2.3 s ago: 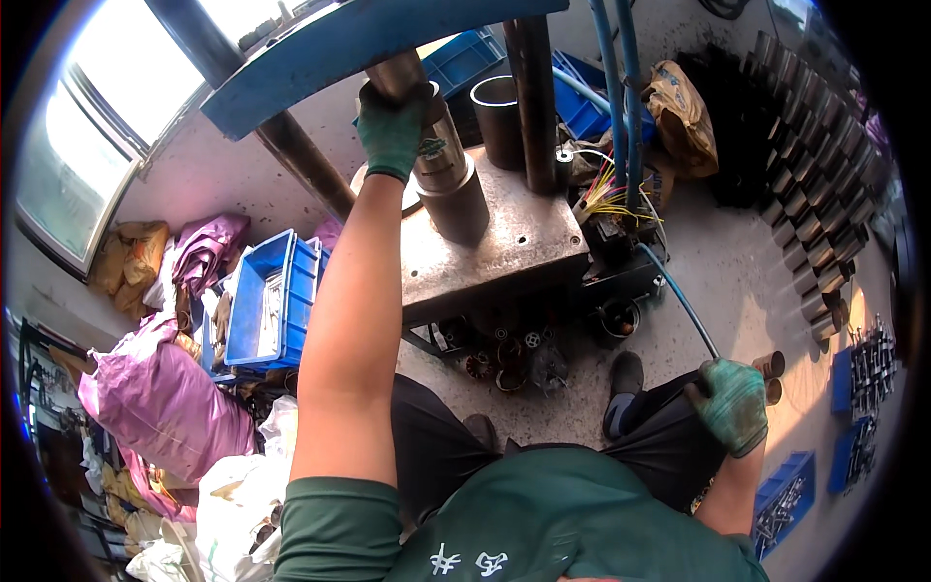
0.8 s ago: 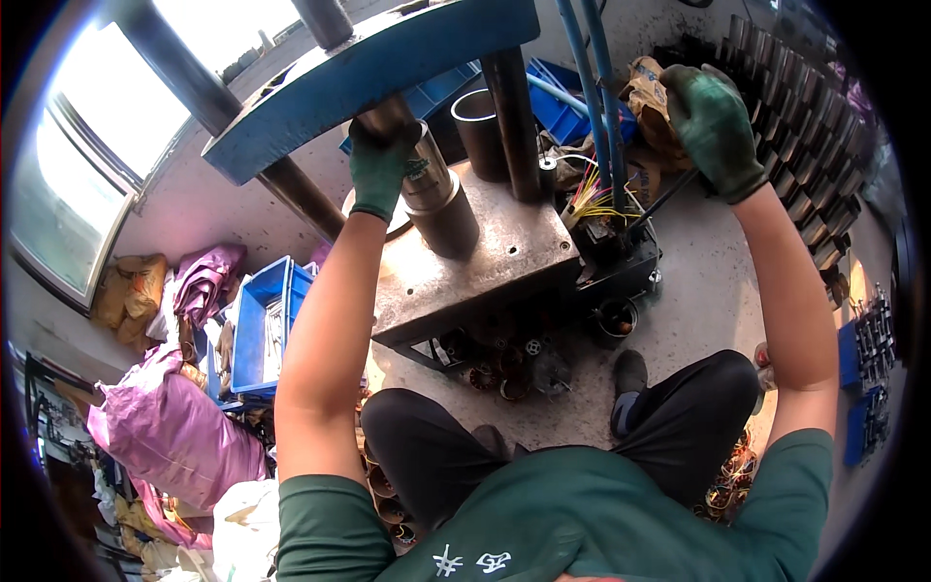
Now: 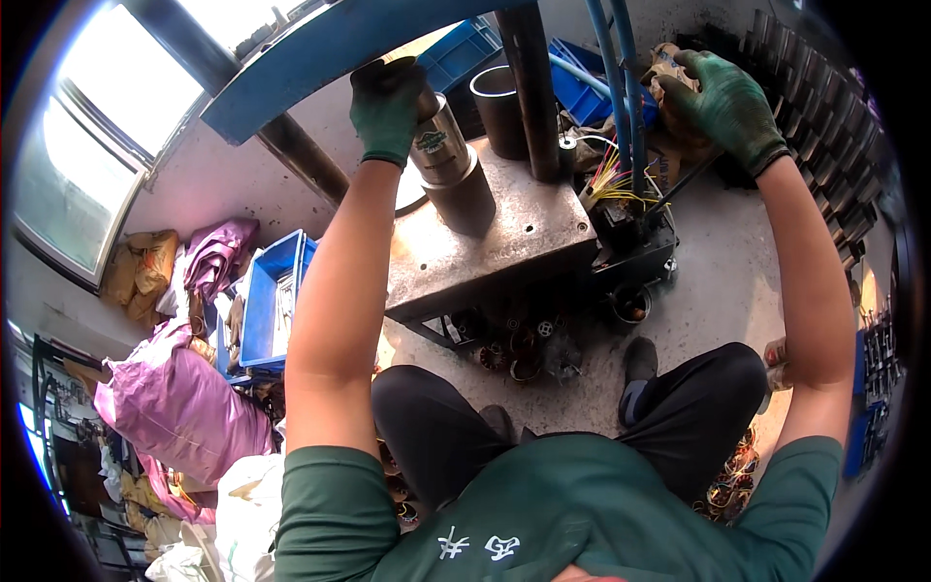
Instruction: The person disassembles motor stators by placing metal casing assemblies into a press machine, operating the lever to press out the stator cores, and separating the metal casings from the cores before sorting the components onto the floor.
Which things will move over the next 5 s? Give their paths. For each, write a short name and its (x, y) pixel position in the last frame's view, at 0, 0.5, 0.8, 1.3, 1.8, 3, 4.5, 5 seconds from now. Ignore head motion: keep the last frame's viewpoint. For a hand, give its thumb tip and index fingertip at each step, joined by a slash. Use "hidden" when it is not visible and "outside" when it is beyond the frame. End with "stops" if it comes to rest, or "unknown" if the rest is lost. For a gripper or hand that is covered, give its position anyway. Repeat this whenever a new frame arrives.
blue press lever with ball knob: (687, 178) (693, 189) (699, 254) (714, 267) stops
small thin-walled metal tube: (407, 90) (422, 164) (384, 243) stops
shiny steel casing with green label: (438, 145) (438, 145) (438, 145) (438, 145) (442, 145) (559, 211) (526, 186) (527, 185)
wide dark thick-walled cylinder: (463, 199) (463, 199) (463, 199) (463, 199) (465, 198) (477, 233) (461, 241) (454, 235)
left hand: (423, 69)/(389, 65) (464, 163)/(391, 127) (410, 235)/(372, 225) (402, 219)/(369, 208) (453, 213)/(438, 206) (432, 225)/(452, 222) (422, 233)/(411, 222) (490, 249)/(468, 219)
right hand: (660, 78)/(683, 61) (709, 100)/(698, 60) (740, 275)/(741, 248) (452, 168)/(435, 132) (399, 118)/(412, 94) (584, 184)/(586, 172) (534, 205)/(534, 193) (493, 225)/(492, 217)

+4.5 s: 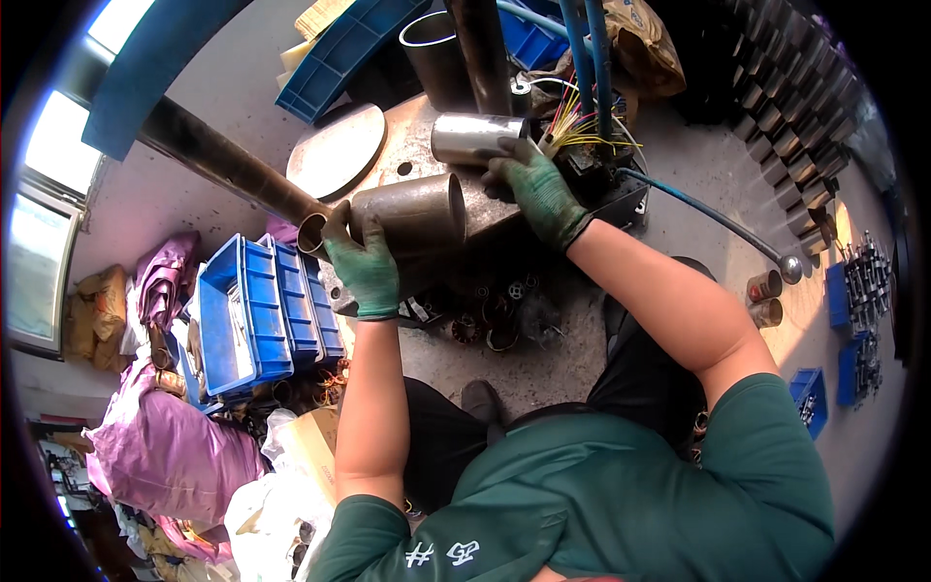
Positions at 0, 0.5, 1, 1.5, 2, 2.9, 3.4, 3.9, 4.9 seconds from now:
wide dark thick-walled cylinder: (410, 215) (399, 213) (403, 215) (382, 198) (372, 175) stops
copper-wound stator core with wires: hidden hidden (553, 166) (576, 167) (566, 197) (503, 218) (442, 200) (434, 211) (533, 240)
left hand: (364, 214)/(349, 203) (446, 220)/(416, 189) (463, 210)/(447, 175) (344, 193)/(315, 183) (382, 200)/(336, 195) (518, 251)/(456, 199) (411, 234)/(449, 187) (384, 222)/(458, 195) (535, 266)/(494, 199)
right hand: (491, 161)/(489, 147) (446, 190)/(444, 181) (577, 129)/(556, 134) (599, 133)/(573, 125) (588, 160)/(563, 161) (539, 196)/(522, 181) (558, 206)/(528, 166) (545, 214)/(527, 194) (546, 237)/(534, 228)

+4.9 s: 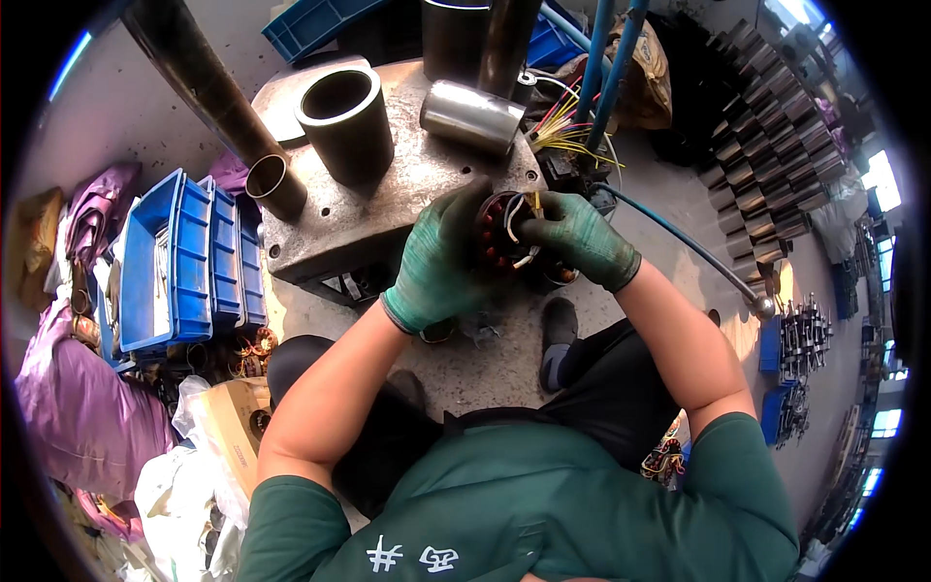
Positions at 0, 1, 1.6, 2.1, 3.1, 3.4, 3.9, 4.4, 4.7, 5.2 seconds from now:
shiny steel casing with green label: (471, 118) (471, 118) (471, 118) (471, 118) (421, 186) (421, 181) (391, 164) (374, 171) (386, 168) (428, 167)
wide dark thick-walled cylinder: (348, 125) (348, 125) (348, 125) (344, 128) (369, 85) stops
copper-wound stator core with wires: (509, 231) (659, 369) hidden hidden hidden hidden hidden hidden hidden hidden
narrow dark thick-walled sleeve: hidden hidden hidden hidden hidden hidden (404, 149) (375, 158) (388, 158) (431, 161)
left hand: (505, 259)/(486, 178) (439, 315)/(444, 294) (456, 263)/(457, 237) (335, 172)/(310, 166) (401, 182)/(384, 137) (405, 213)/(403, 152) (421, 178)/(368, 135) (425, 178)/(353, 140) (426, 169)/(373, 134) (457, 180)/(391, 127)
right hand: (523, 231)/(508, 220) (663, 370)/(666, 374) (661, 328)/(663, 319) (540, 210)/(533, 176) (444, 165)/(445, 137) (438, 152)/(437, 133) (438, 177)/(417, 129) (406, 201)/(404, 133) (423, 155)/(417, 126) (451, 150)/(432, 140)

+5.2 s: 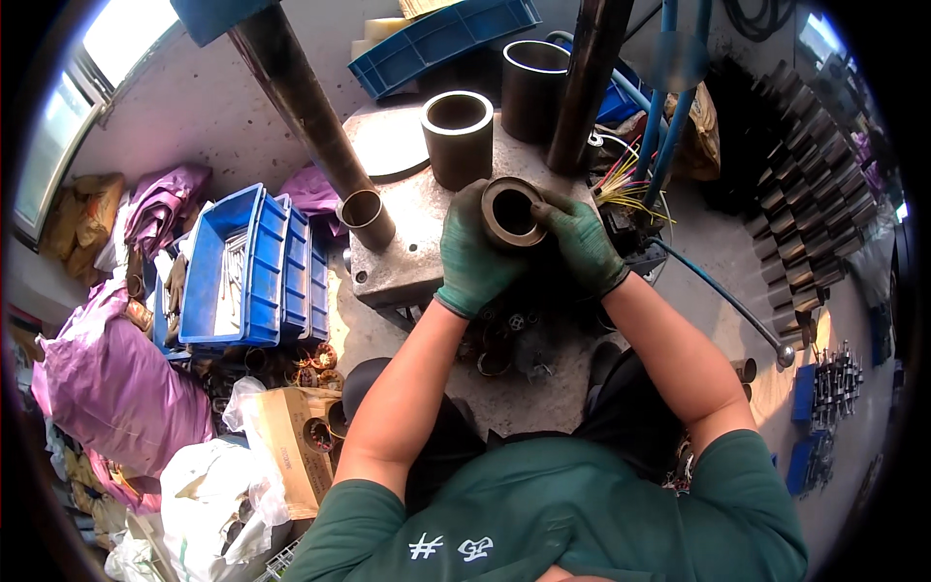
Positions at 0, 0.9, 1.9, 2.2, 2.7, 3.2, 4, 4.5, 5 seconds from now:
shiny steel casing with green label: (514, 218) (504, 201) (474, 72) (466, 79) (506, 152) (415, 250) hidden hidden hidden
wide dark thick-walled cylinder: (458, 138) (458, 138) (456, 144) (462, 145) (460, 135) (460, 135) (460, 135) (466, 140) (496, 181)
narrow dark thick-walled sleeve: (515, 212) (513, 192) hidden hidden (455, 117) (455, 117) (455, 117) hidden hidden
left hand: (537, 232)/(486, 182) (524, 216)/(466, 162) (474, 179)/(448, 160) (478, 183)/(453, 166) (502, 200)/(445, 151) (375, 252)/(394, 227) (396, 211)/(403, 201) (443, 198)/(443, 190) (459, 206)/(450, 195)
right hand: (533, 205)/(516, 194) (490, 238)/(505, 183) (467, 74)/(491, 31) (435, 63)/(467, 4) (537, 119)/(535, 82) (620, 217)/(602, 189) (545, 230)/(538, 202) (433, 125)/(435, 101) (472, 175)/(471, 130)

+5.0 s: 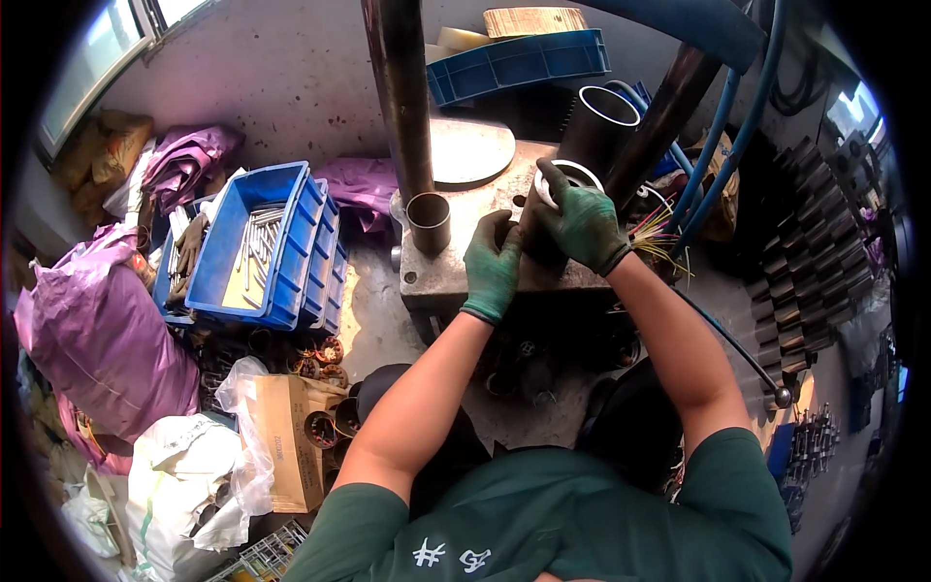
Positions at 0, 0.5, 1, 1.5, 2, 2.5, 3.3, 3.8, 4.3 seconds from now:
wide dark thick-walled cylinder: (559, 212) (587, 217) (590, 235) (530, 242) (540, 244) (543, 238) (508, 198) (537, 173) (537, 173)
narrow dark thick-walled sleeve: hidden hidden hidden hidden (605, 273) (632, 255) (617, 243) stops
left hand: (517, 229)/(508, 216) (534, 248)/(520, 227) (558, 263)/(536, 216) (564, 278)/(564, 237) (585, 271)/(579, 227) (547, 262)/(550, 230) (517, 234)/(497, 220) (557, 216)/(552, 200) (282, 387)/(288, 382)
right hand: (539, 202)/(545, 161) (612, 201)/(620, 177) (637, 220)/(628, 210) (577, 228)/(566, 213) (640, 249)/(637, 247) (654, 245)/(675, 215) (666, 264)/(664, 240) (677, 263)/(679, 254) (616, 203)/(613, 182)

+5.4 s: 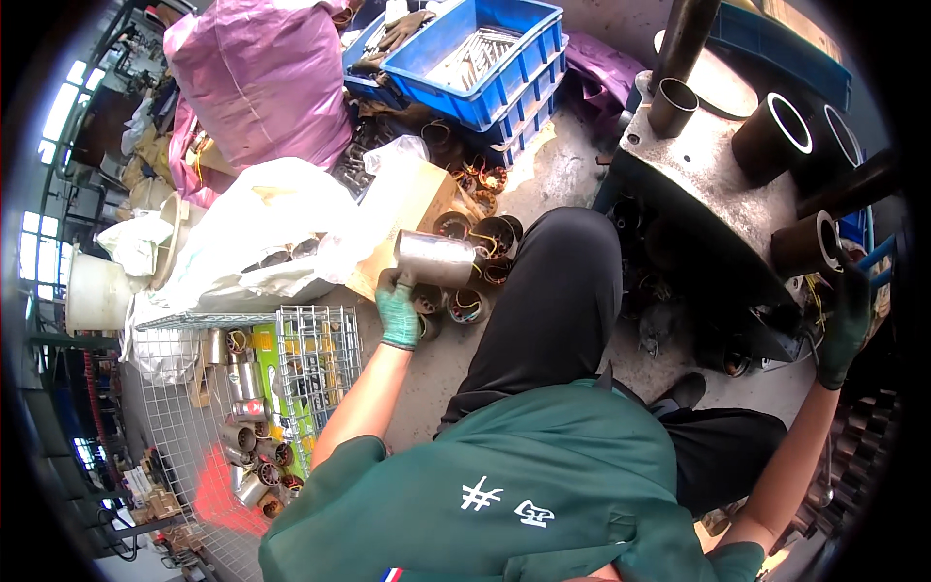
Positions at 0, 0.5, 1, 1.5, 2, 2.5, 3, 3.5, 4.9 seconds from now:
steel casing with red label and wired stator: (436, 259) (498, 108) (725, 51) (759, 201) (742, 217) (732, 197) (723, 116) (778, 71) (787, 96)
left hand: (409, 267)/(409, 271) (445, 113)/(483, 97) (686, 15)/(705, 27) (708, 133)/(734, 149) (727, 171)/(746, 180) (718, 157)/(736, 169) (699, 96)/(710, 95) (775, 44)/(765, 46) (716, 265)/(722, 242)
right hand: (840, 279)/(838, 260) (755, 351)/(761, 325) (698, 349)/(710, 339) (803, 291)/(832, 276) (775, 291)/(781, 277) (767, 306)/(766, 304) (719, 339)/(723, 322) (718, 332)/(720, 315) (823, 244)/(813, 229)

